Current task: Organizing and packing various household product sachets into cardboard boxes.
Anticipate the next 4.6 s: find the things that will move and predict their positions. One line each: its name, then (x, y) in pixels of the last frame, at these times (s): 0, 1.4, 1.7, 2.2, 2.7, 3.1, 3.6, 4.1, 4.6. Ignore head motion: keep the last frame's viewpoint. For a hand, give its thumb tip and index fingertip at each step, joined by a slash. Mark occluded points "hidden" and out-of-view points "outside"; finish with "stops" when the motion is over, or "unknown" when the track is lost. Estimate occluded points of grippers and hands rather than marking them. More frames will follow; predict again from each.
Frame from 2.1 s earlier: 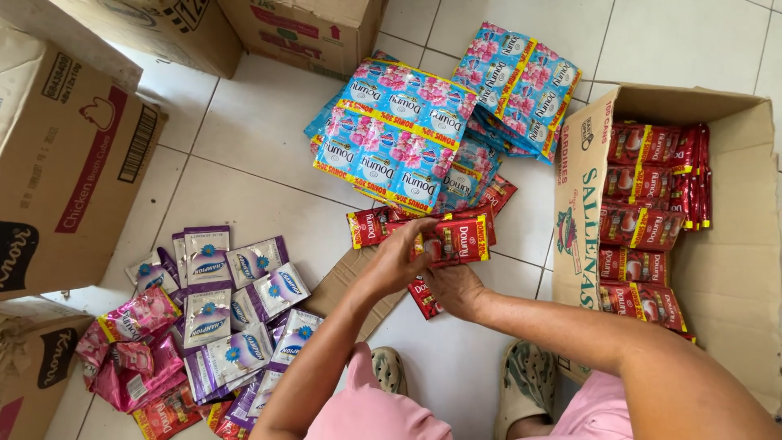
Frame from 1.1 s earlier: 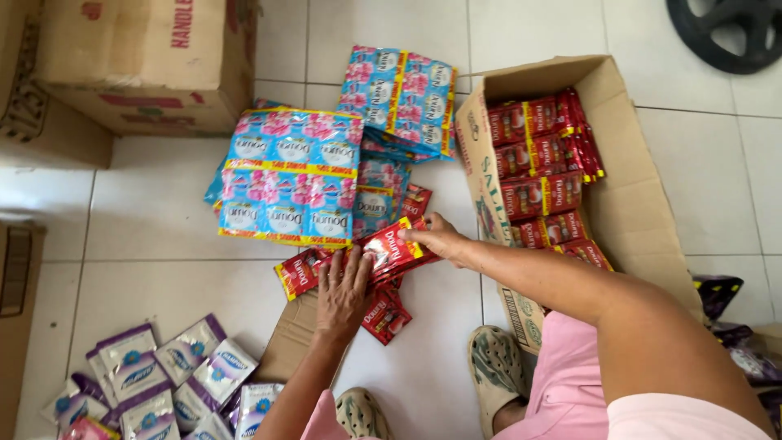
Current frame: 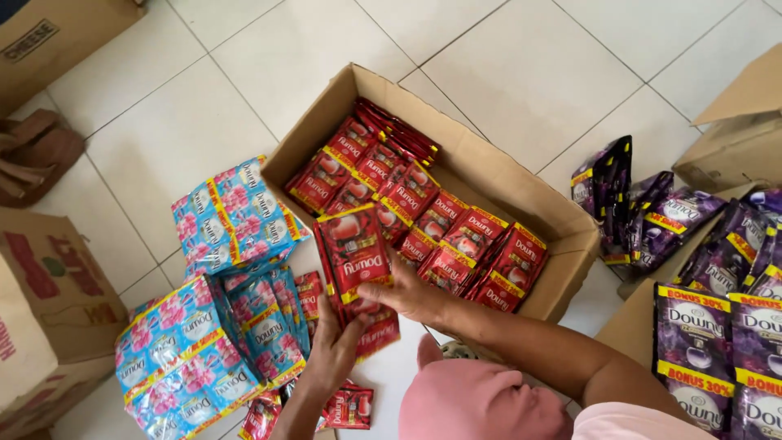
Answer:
folded stack of red Downy sachets: (357, 266) (483, 173) (466, 182) stops
long strip of red Downy sachets: (310, 336) (310, 336) (310, 336) (310, 336) (310, 336) (334, 342) (323, 348) (347, 367) (383, 350)
left hand: (362, 316)/(348, 289) (474, 180)/(462, 171) (456, 221)/(460, 205) (301, 378)/(309, 365) (335, 418)/(295, 391) (322, 412)/(286, 390) (278, 429)/(277, 409) outside/(274, 435) outside/(292, 389)
right hand: (362, 289)/(356, 246) (496, 189)/(493, 153) (462, 210)/(450, 192) (357, 332)/(347, 329) (337, 367)/(331, 328) (345, 368)/(331, 333) (337, 351)/(335, 335) (339, 363)/(336, 366) (354, 404)/(353, 401)

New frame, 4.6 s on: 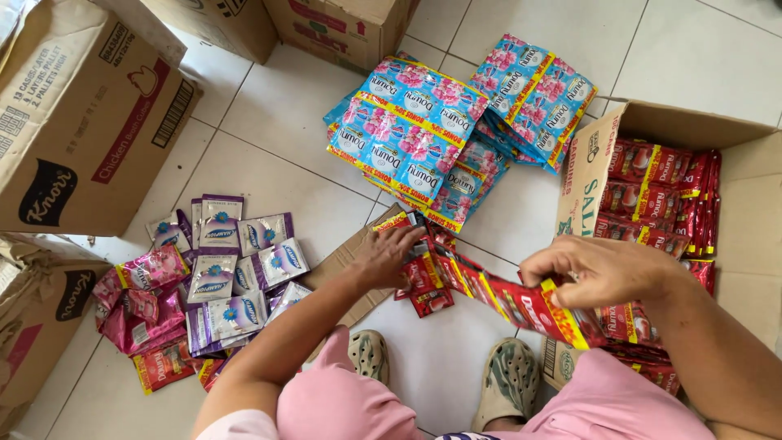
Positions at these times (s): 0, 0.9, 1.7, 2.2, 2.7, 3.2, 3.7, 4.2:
long strip of red Downy sachets: (495, 291) (419, 263) (458, 257) (460, 259) (471, 259) (460, 246) (445, 250) (435, 259)
left hand: (402, 289)/(423, 230) (357, 283)/(353, 272) (424, 252)/(419, 255) (416, 255)/(416, 254) (453, 268)/(455, 231) (394, 267)/(419, 228) (388, 266)/(400, 218) (392, 278)/(397, 219)
right hand: (558, 303)/(549, 300) (511, 241)/(511, 232) (494, 243)/(490, 236) (493, 244)/(487, 234) (496, 240)/(491, 227) (522, 251)/(514, 209) (539, 244)/(538, 228) (484, 270)/(490, 279)

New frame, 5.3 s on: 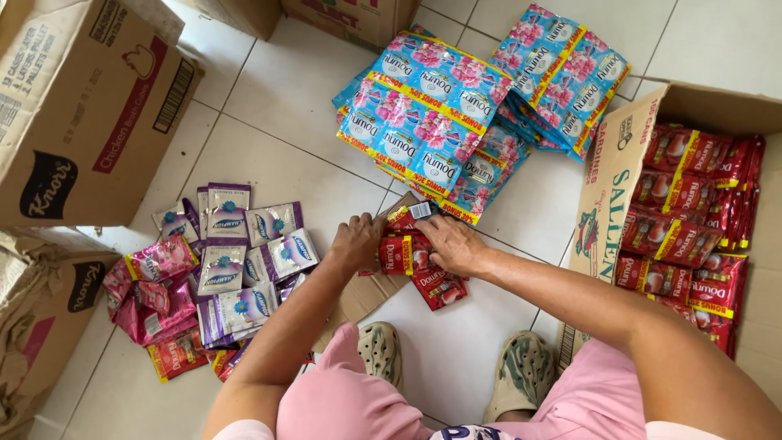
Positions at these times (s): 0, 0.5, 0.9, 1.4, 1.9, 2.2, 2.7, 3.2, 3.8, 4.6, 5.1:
long strip of red Downy sachets: (401, 255) (405, 257) (416, 263) (569, 273) (780, 292) (730, 297) (697, 269) (694, 284) (700, 274) stops
short strip of red Downy sachets: (435, 281) (435, 281) (435, 281) (435, 281) (435, 281) (435, 281) (435, 281) (435, 281) (441, 249) (447, 215) (440, 206)
left hand: (377, 274)/(379, 222) (370, 263)/(381, 242) (386, 260)/(400, 238) (501, 263)/(504, 239) (708, 273)/(711, 237) (677, 277)/(702, 248) (647, 287)/(676, 266) (630, 233)/(636, 234) (426, 304)/(422, 280) (431, 206)/(422, 187) (401, 178)/(380, 153)
right hand: (431, 257)/(417, 226) (416, 279)/(420, 235) (419, 279)/(413, 240) (622, 296)/(576, 239) outside (745, 300)/(750, 288) (682, 281)/(696, 259) (683, 272)/(700, 254) (471, 290)/(478, 275) (442, 207)/(435, 196) (447, 190)/(444, 197)

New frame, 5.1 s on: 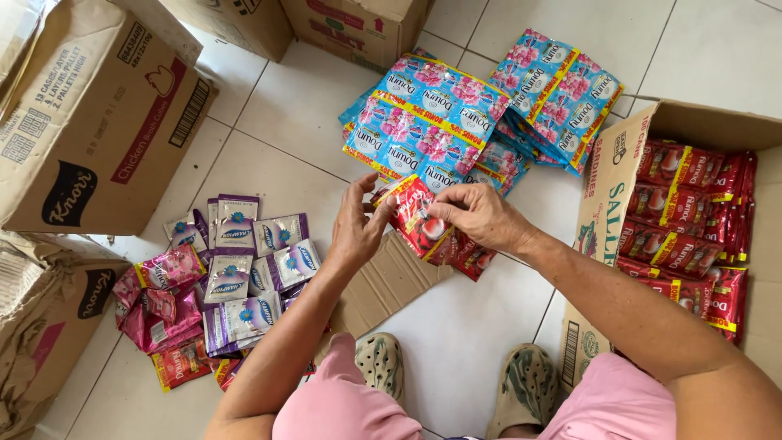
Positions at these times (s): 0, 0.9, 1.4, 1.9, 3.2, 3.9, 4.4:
short strip of red Downy sachets: (428, 226) (427, 217) (462, 189) (435, 234) (497, 265) (766, 317) (668, 312)
left hand: (391, 200)/(374, 177) (404, 207)/(406, 196) (430, 245)/(435, 234) (403, 252)/(410, 246) (472, 298)/(478, 257) (741, 292)/(736, 277) (621, 331)/(634, 318)
right hand: (433, 211)/(431, 218) (441, 214)/(434, 190) (507, 124)/(500, 114) (476, 194)/(471, 178) (522, 247)/(521, 237) outside (710, 365)/(708, 365)

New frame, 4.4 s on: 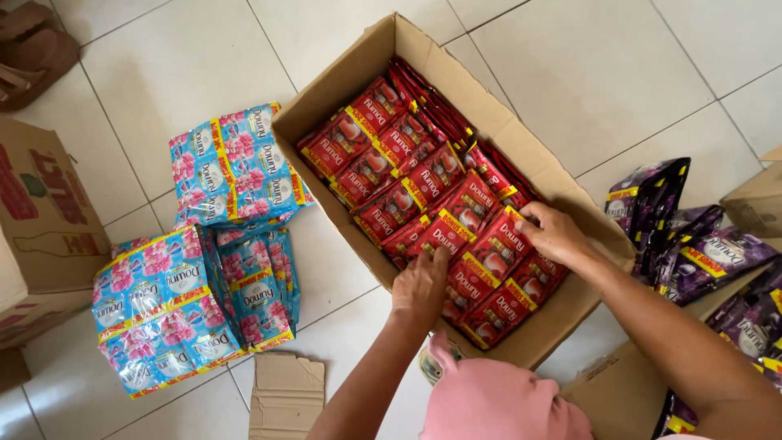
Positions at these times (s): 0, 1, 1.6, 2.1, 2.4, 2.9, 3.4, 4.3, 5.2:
short strip of red Downy sachets: (455, 225) (430, 236) stops
folded sheet of blue Downy sachets: (167, 310) (167, 310) (167, 310) (157, 326) (165, 323) (230, 343) (279, 341) outside (249, 421)
left hand: (436, 286)/(435, 264) (384, 346)/(388, 336) (227, 404)/(227, 389) (178, 379)/(185, 381) (182, 374)/(193, 372) (242, 401)/(233, 393) (239, 405)/(224, 395) outside outside
right hand: (516, 224)/(519, 220) (456, 282)/(448, 258) (253, 299)/(266, 291) (196, 307)/(206, 303) (212, 304)/(225, 305) (277, 329)/(296, 313) (273, 311)/(277, 260) outside (268, 312)/(278, 300)

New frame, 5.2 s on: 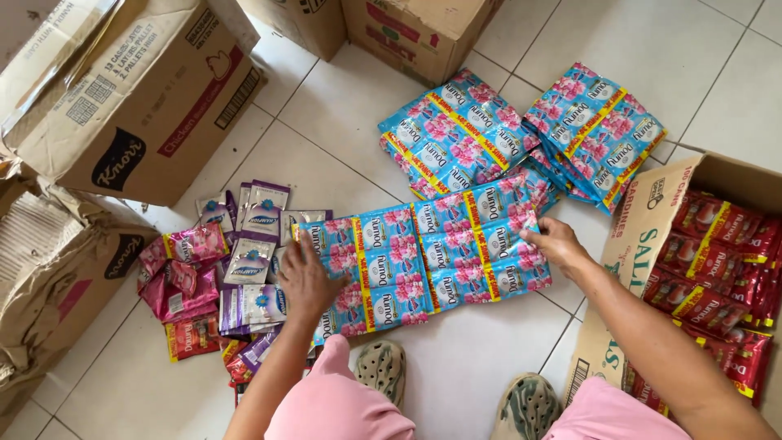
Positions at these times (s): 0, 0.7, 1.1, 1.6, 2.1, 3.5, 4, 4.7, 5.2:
folded sheet of blue Downy sachets: (419, 257) (434, 259) (435, 260) (419, 262) (420, 264) (429, 259) (431, 261) (400, 271) (390, 274)
left hand: (349, 279)/(303, 235) (419, 310)/(420, 285) (310, 276)/(293, 274) (240, 286)/(219, 279) (379, 290)/(376, 266) (361, 326)/(365, 283) (344, 278)/(323, 266) (360, 278)/(350, 261) (366, 281)/(350, 267)
right hand: (522, 233)/(528, 235) (536, 242)/(533, 234) (536, 246)/(548, 225) (421, 262)/(428, 255) (418, 253)/(408, 252) (474, 234)/(478, 223) (528, 239)/(538, 229) (423, 275)/(424, 270) (421, 314)/(402, 295)

